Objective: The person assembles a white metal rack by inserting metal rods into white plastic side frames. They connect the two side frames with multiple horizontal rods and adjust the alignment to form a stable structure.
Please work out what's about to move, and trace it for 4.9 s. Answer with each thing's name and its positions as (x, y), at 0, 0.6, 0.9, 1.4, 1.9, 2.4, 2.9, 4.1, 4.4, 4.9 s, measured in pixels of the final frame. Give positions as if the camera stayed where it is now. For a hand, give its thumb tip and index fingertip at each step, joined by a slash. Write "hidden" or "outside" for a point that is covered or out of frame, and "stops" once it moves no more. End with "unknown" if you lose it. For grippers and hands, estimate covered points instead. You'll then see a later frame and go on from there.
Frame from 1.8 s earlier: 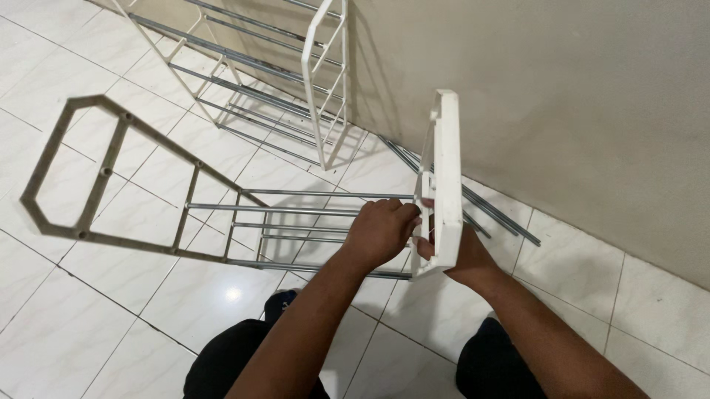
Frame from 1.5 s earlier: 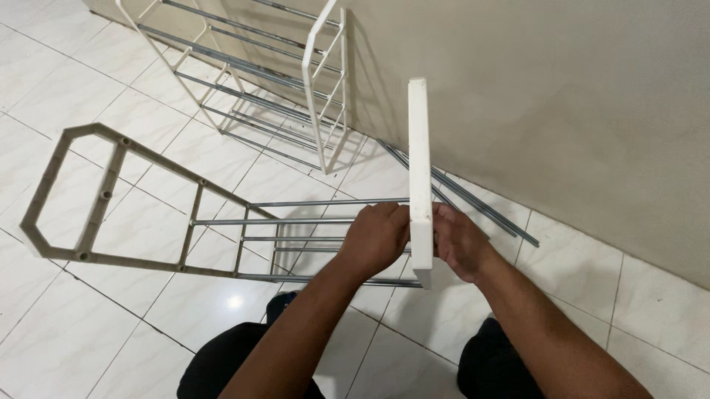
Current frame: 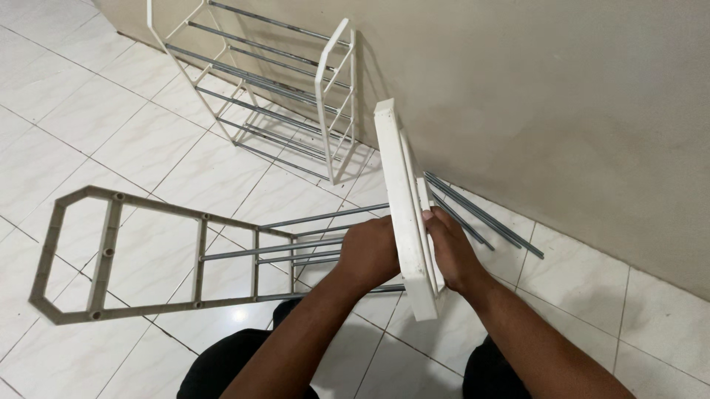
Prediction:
partly assembled white rack with metal rods: (316, 253) (327, 240) (330, 243) stops
gray metal rod: (311, 244) (330, 230) (328, 232) (327, 233) (326, 232) (325, 231) (329, 230) stops
left hand: (412, 244)/(405, 234) (363, 236)/(353, 208) (342, 238)/(329, 233) (324, 237)/(326, 230) (324, 237)/(329, 235) (323, 239)/(329, 233) (322, 238)/(328, 232) (307, 240)/(308, 234) (303, 242)/(303, 233) (279, 239)/(278, 237)
right hand: (426, 209)/(407, 219) (440, 198)/(432, 210) (434, 224)/(435, 234) (424, 240)/(425, 229) (426, 236)/(427, 228) (422, 239)/(418, 224) (433, 233)/(435, 209) (385, 236)/(380, 235) stops

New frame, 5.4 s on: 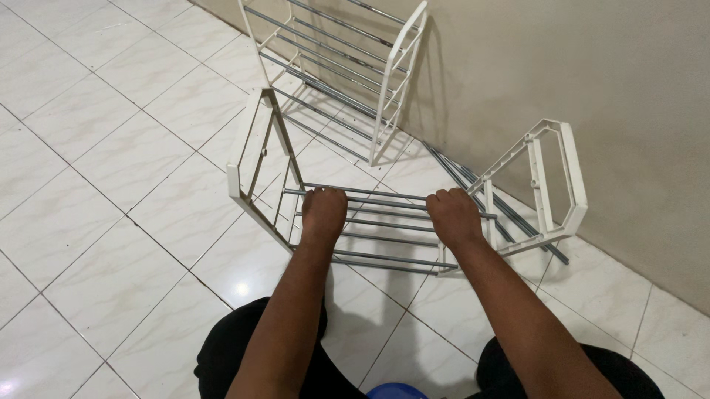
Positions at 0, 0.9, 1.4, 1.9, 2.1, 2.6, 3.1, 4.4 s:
gray metal rod: (389, 204) (393, 206) (394, 209) (392, 209) (392, 208) (416, 208) (415, 200) (633, 138)
left hand: (335, 204)/(334, 203) (337, 208)/(338, 205) (324, 205)/(326, 206) (313, 204)/(316, 208) (315, 202)/(318, 206) (342, 204)/(344, 199) (339, 208)/(339, 211) (564, 127)/(574, 111)
right hand: (439, 209)/(438, 211) (387, 210)/(382, 203) (385, 210)/(382, 209) (400, 219)/(399, 203) (427, 218)/(426, 208) (466, 212)/(461, 211) (455, 204)/(451, 201) (698, 168)/outside

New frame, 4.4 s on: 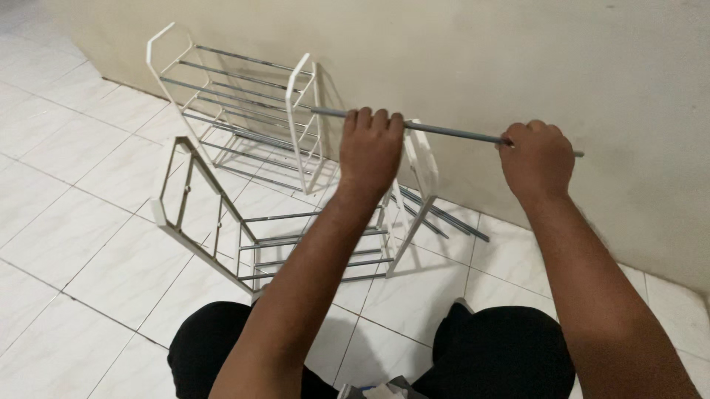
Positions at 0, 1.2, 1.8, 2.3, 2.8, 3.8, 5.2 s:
partly assembled white rack with metal rods: (311, 231) (311, 231) (311, 231) (311, 231) (311, 231) (314, 231) (339, 206)
gray metal rod: (446, 132) (466, 213) (442, 204) (438, 201) (423, 210) stops
left hand: (390, 133)/(393, 120) (433, 235)/(430, 217) (435, 250)/(423, 231) (441, 261)/(432, 242) (427, 298)/(423, 284) (338, 262)/(326, 251) (330, 187)/(338, 187)
right hand: (499, 146)/(507, 142) (488, 246)/(487, 250) (454, 247)/(454, 249) (452, 246)/(453, 251) (451, 236)/(449, 237) (396, 235)/(401, 229) (410, 204)/(414, 198)

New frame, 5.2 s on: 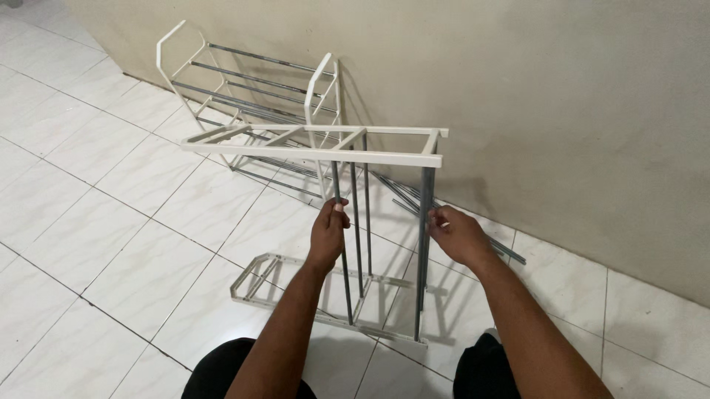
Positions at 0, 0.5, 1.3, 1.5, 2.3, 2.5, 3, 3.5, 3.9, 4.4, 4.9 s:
partly assembled white rack with metal rods: (349, 227) (339, 216) (311, 199) (312, 201) (339, 182) (350, 179) (360, 195) (381, 201) (373, 213) (356, 219) (358, 218)
left hand: (340, 205)/(349, 204) (325, 195)/(336, 192) (273, 182)/(282, 180) (270, 180)/(281, 178) (291, 173)/(294, 168) (302, 191)/(301, 185) (310, 226)/(313, 230) (291, 247)/(273, 264) (261, 199)/(261, 185) (240, 190)/(261, 203) (243, 196)/(260, 208)
right hand: (429, 226)/(433, 218) (430, 223)/(430, 221) (394, 242)/(402, 230) (384, 255)/(391, 231) (427, 230)/(428, 221) (440, 232)/(442, 223) (449, 240)/(446, 235) (469, 234)/(470, 231) (424, 257)/(437, 250) (263, 238)/(258, 220) (252, 231)/(252, 223)

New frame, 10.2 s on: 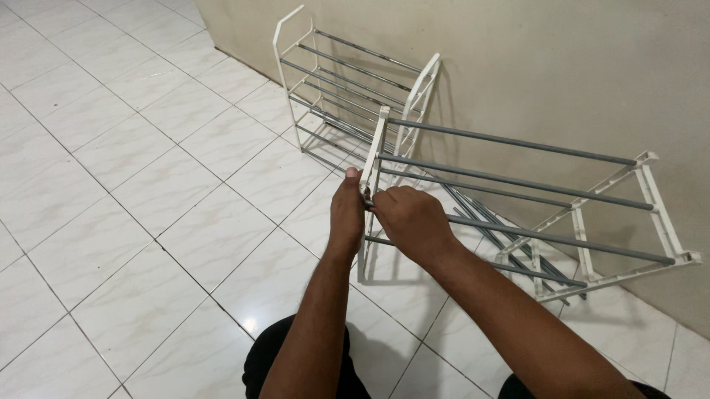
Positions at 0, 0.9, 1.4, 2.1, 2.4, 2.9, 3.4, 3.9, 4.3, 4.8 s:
partly assembled white rack with metal rods: (479, 218) (478, 219) (479, 220) (471, 216) (448, 214) (454, 208) (447, 197) (434, 193) (432, 193) (427, 192)
left hand: (350, 170)/(369, 182) (345, 169)/(366, 175) (347, 170)/(368, 176) (333, 166)/(356, 169) (313, 165)/(327, 158) (488, 230)/(487, 197) (479, 211)/(481, 200) (515, 215)/(518, 198) (531, 220)/(536, 205) (533, 222)/(533, 214)
right hand: (373, 207)/(384, 210) (372, 214)/(396, 214) (374, 211)/(398, 222) (380, 221)/(399, 197) (467, 235)/(482, 203) (575, 244)/(565, 225) (565, 223)/(571, 199) (583, 218)/(580, 193) (574, 218)/(570, 192) (552, 231)/(569, 192)

